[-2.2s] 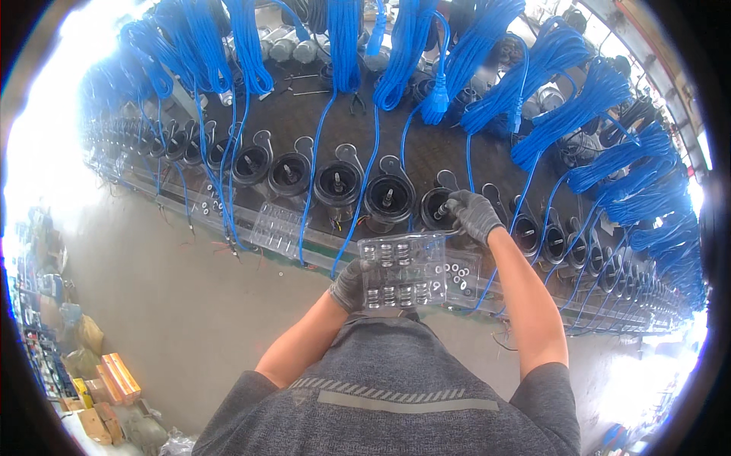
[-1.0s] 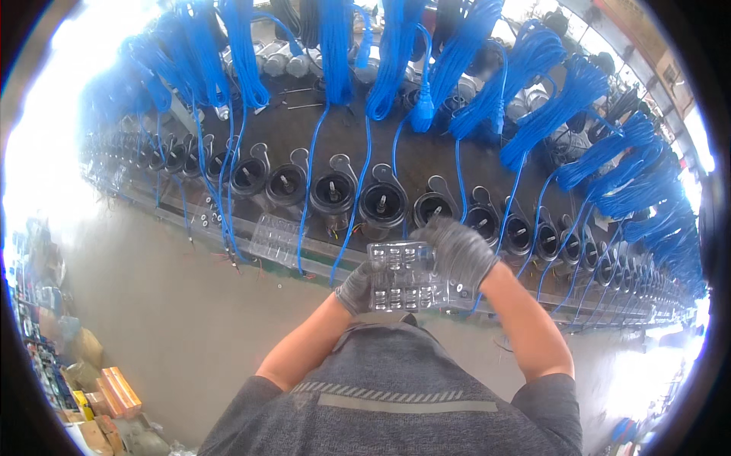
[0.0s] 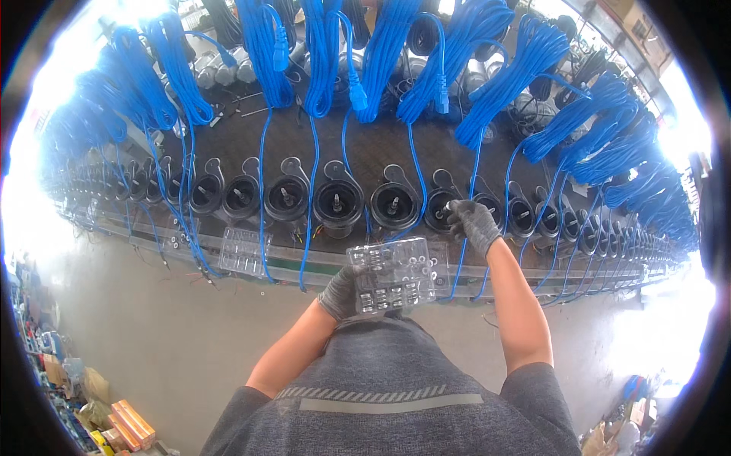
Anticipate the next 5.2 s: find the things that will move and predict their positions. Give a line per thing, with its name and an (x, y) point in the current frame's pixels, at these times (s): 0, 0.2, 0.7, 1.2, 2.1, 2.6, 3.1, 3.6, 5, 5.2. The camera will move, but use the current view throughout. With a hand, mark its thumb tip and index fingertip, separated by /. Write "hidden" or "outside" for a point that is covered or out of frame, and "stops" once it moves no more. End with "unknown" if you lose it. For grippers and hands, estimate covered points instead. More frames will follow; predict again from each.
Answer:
clear plastic parts tray: (391, 275) (392, 274) (399, 274) (412, 275) (461, 287) (466, 282) (465, 274) (468, 254) (527, 280) (523, 283)
small metal spring seal: hidden hidden hidden hidden (449, 264) (489, 212) (485, 211) hidden hidden hidden
left hand: (363, 265)/(391, 257) (362, 265)/(391, 256) (368, 264)/(399, 255) (386, 262)/(414, 255) (453, 273)/(461, 271) (452, 272)/(459, 268) (449, 264)/(462, 261) (445, 245)/(469, 245) (533, 278)/(529, 266) (525, 278)/(523, 268)
right hand: (452, 203)/(448, 209) (451, 203)/(445, 210) (445, 213)/(446, 209) (445, 214)/(447, 212) (456, 278)/(448, 258) (492, 211)/(488, 215) (487, 210)/(484, 213) (487, 219)/(486, 212) (520, 273)/(512, 257) (520, 274)/(511, 257)

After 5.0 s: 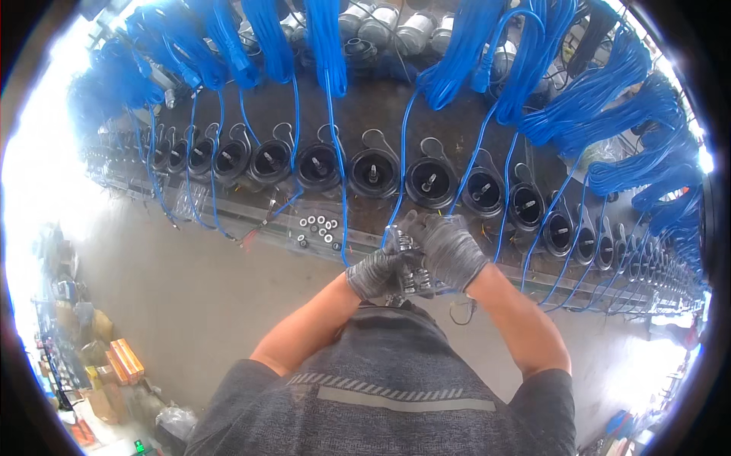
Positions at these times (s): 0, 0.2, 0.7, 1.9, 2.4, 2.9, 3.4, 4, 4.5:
clear plastic parts tray: (413, 262) (415, 267) (408, 259) (402, 253) (407, 249) (397, 233) (386, 253) (414, 253) (417, 245)
small metal spring seal: hidden hidden hidden (387, 220) (393, 205) (422, 190) (440, 194) (442, 264) (429, 274)
left hand: (408, 260)/(434, 246) (406, 258)/(429, 248) (389, 244)/(413, 241) (378, 239)/(411, 237) (374, 249)/(407, 228) (358, 222)/(396, 218) (364, 260)/(383, 247) (413, 240)/(426, 242) (393, 250)/(395, 223)
right hand: (417, 253)/(408, 229) (414, 254)/(403, 229) (387, 244)/(385, 227) (386, 236)/(378, 204) (390, 223)/(392, 197) (422, 197)/(421, 187) (435, 201)/(438, 191) (439, 271)/(444, 264) (426, 282)/(428, 273)

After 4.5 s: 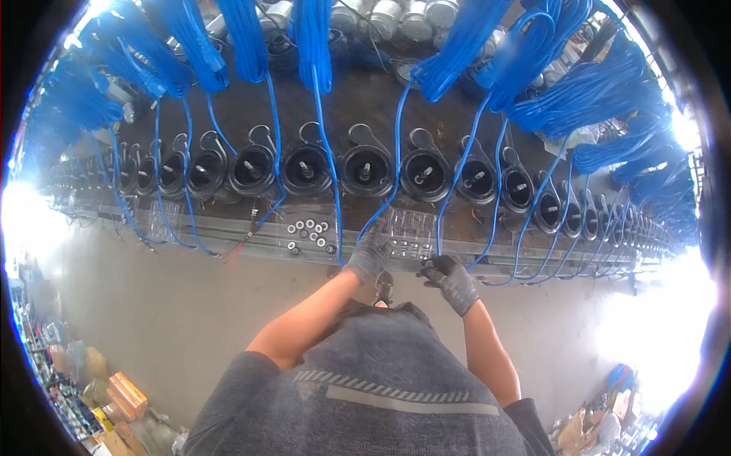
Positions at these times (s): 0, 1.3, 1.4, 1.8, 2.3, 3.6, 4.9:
left hand: (386, 244)/(384, 216) (372, 185)/(376, 174) (373, 186)/(375, 175) (368, 181)/(373, 174) (362, 186)/(381, 178) (377, 187)/(380, 182) (377, 184)/(380, 169)

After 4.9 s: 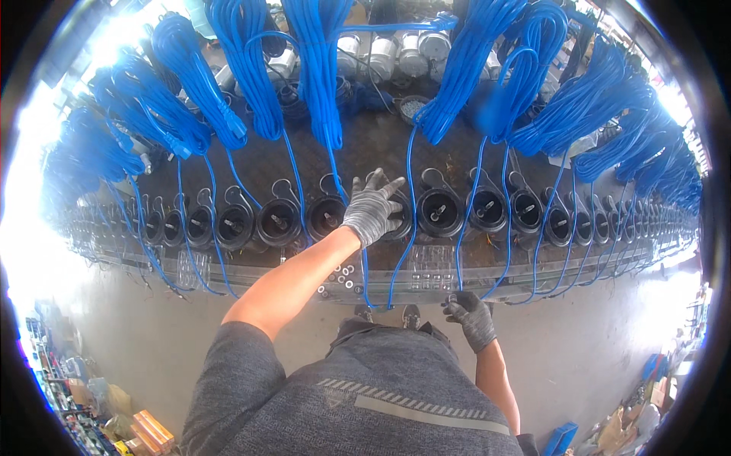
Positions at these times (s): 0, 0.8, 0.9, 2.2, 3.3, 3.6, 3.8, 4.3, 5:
small metal spring seal: (452, 299) (416, 233) (419, 227) (438, 188) (400, 194) (386, 222) (386, 230) (386, 226) (403, 204)
left hand: (396, 225)/(397, 211) (393, 222)/(393, 212) (390, 222)/(392, 212) (411, 203)/(415, 214) (385, 235)/(382, 228) (379, 265)/(365, 261) (375, 263)/(364, 263) (373, 253)/(369, 253) (375, 228)/(370, 223)
right hand: (450, 305)/(451, 297) (416, 244)/(417, 229) (416, 238)/(419, 224) (432, 194)/(444, 182) (403, 203)/(408, 185) (393, 228)/(390, 218) (399, 238)/(394, 233) (392, 237)/(385, 234) (405, 209)/(399, 202)

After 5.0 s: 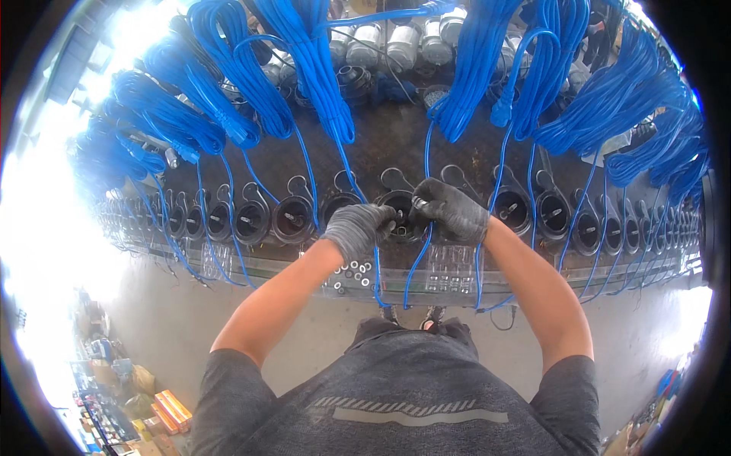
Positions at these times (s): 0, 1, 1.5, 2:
right hand: (420, 210)/(414, 202) (409, 226)/(412, 219) (405, 221)/(408, 214) (408, 233)/(403, 235)

